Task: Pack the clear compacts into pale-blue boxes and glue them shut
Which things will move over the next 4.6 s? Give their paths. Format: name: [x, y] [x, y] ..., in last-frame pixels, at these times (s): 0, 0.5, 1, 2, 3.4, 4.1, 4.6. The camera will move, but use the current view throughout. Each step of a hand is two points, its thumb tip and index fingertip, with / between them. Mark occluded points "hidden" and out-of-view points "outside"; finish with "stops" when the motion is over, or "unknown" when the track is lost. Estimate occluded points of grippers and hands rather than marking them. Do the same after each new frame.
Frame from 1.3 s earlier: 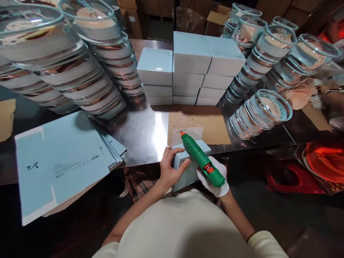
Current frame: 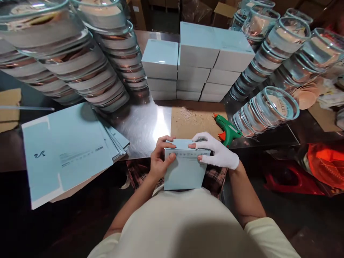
pale-blue box: [185, 165] [181, 162] [154, 74] [158, 43] stops
green glue gun: [227, 128] [227, 128] [227, 128] [227, 128] [227, 128] [232, 129] [217, 156]
pale-blue box: [66, 152] [66, 152] [66, 152] [152, 140] [191, 156] [179, 162] [190, 164]
left hand: [175, 154]/[172, 146] [172, 149]/[175, 147] [84, 135]/[88, 106] [128, 157]/[127, 139] [181, 172]/[176, 157] [172, 160]/[168, 153] [192, 151]/[189, 144]
right hand: [199, 159]/[191, 147] [198, 154]/[199, 146] [170, 102]/[166, 84] [186, 134]/[184, 118] [207, 151]/[210, 143] [231, 137]/[233, 142] [207, 164]/[208, 158]

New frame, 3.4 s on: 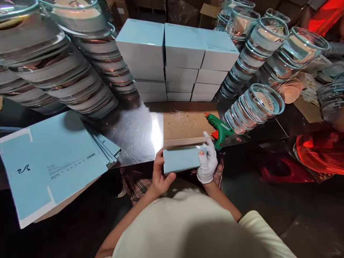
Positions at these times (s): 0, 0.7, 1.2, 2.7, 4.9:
green glue gun: [219, 129] [224, 126] [208, 155] [220, 123] [220, 123]
pale-blue box: [184, 156] [173, 163] [184, 164] [180, 166] [194, 145]
clear round compact: [267, 100] [267, 100] [267, 100] [267, 100] [267, 89]
left hand: [174, 174]/[169, 160] [166, 163]/[161, 156] [185, 152]/[182, 145] [167, 158]/[154, 143] [193, 159]/[176, 131]
right hand: [200, 150]/[202, 142] [223, 135]/[225, 139] [200, 163]/[202, 157] [205, 156]/[190, 146] [276, 70]/[292, 4]

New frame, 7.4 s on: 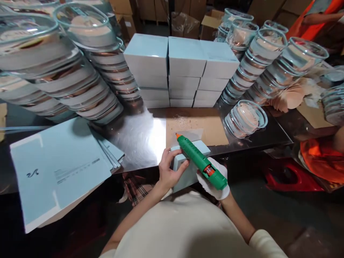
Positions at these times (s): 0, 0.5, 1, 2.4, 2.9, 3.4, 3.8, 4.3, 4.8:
green glue gun: [202, 162] [227, 140] [217, 135] stops
pale-blue box: [187, 169] [182, 163] [187, 166] [235, 21] [222, 40] [226, 39] stops
pale-blue box: [59, 171] [59, 171] [59, 171] [59, 171] [114, 159] [153, 151] [165, 172] [162, 180] [181, 160]
left hand: [186, 159]/[182, 153] [176, 160]/[171, 153] [175, 165]/[171, 157] [149, 159]/[131, 141] unknown
right hand: [196, 171]/[199, 169] [217, 147]/[216, 148] [198, 141]/[196, 137] [232, 56]/[245, 30] [224, 58]/[234, 31] [194, 141]/[190, 132] [191, 158]/[184, 153] [204, 172]/[200, 161] [196, 159]/[193, 153]

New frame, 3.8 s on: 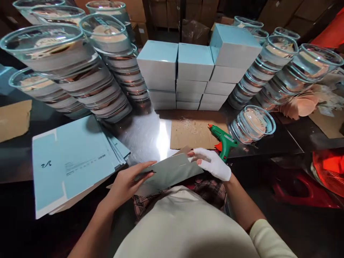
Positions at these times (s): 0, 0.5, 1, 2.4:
pale-blue box: [168, 173] [165, 181] [184, 162] [190, 174]
left hand: [151, 174]/[155, 163] [159, 184]/[157, 166] [176, 184]/[172, 167] [189, 159]/[184, 154]
right hand: [194, 161]/[187, 156] [206, 176]/[203, 165] [200, 162]/[196, 156] unknown

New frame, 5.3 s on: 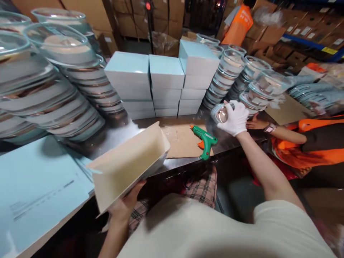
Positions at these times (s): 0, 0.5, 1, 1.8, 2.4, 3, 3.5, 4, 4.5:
green glue gun: [204, 140] [204, 140] [204, 140] [204, 140] [205, 138] [205, 161] [199, 156] [204, 140] [201, 138]
pale-blue box: hidden hidden [177, 156] [162, 154] [159, 150] [175, 170] [174, 170] [168, 172] [171, 176]
clear round compact: [225, 113] [229, 136] [227, 112] hidden hidden hidden hidden hidden hidden
right hand: [219, 123]/[226, 103] [227, 145]/[227, 132] [231, 107]/[239, 80] [177, 147]/[177, 135] [204, 148]/[206, 149] [194, 169]/[196, 167] [194, 166]/[197, 165] [205, 136]/[206, 143] [190, 167]/[177, 154]

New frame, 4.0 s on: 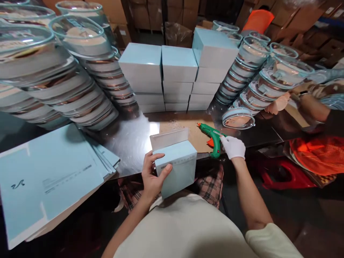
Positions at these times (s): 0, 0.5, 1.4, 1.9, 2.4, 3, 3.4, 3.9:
pale-blue box: [175, 166] [178, 171] [178, 112] [181, 49] [180, 43] stops
pale-blue box: [48, 181] [48, 181] [48, 181] [48, 181] [111, 148] [148, 174] [159, 188] [180, 159]
left hand: [169, 164]/[163, 157] [167, 162]/[154, 151] [132, 154]/[126, 138] [70, 170]/[42, 167] [92, 167]/[75, 152] [133, 179]/[135, 172] [156, 196]/[155, 173] [173, 183]/[168, 169]
right hand: [214, 133]/[215, 141] [198, 164]/[185, 150] [192, 129]/[191, 122] [183, 63]/[185, 35] [179, 152]/[172, 140] [174, 157]/[173, 159] [197, 175]/[185, 177] unknown

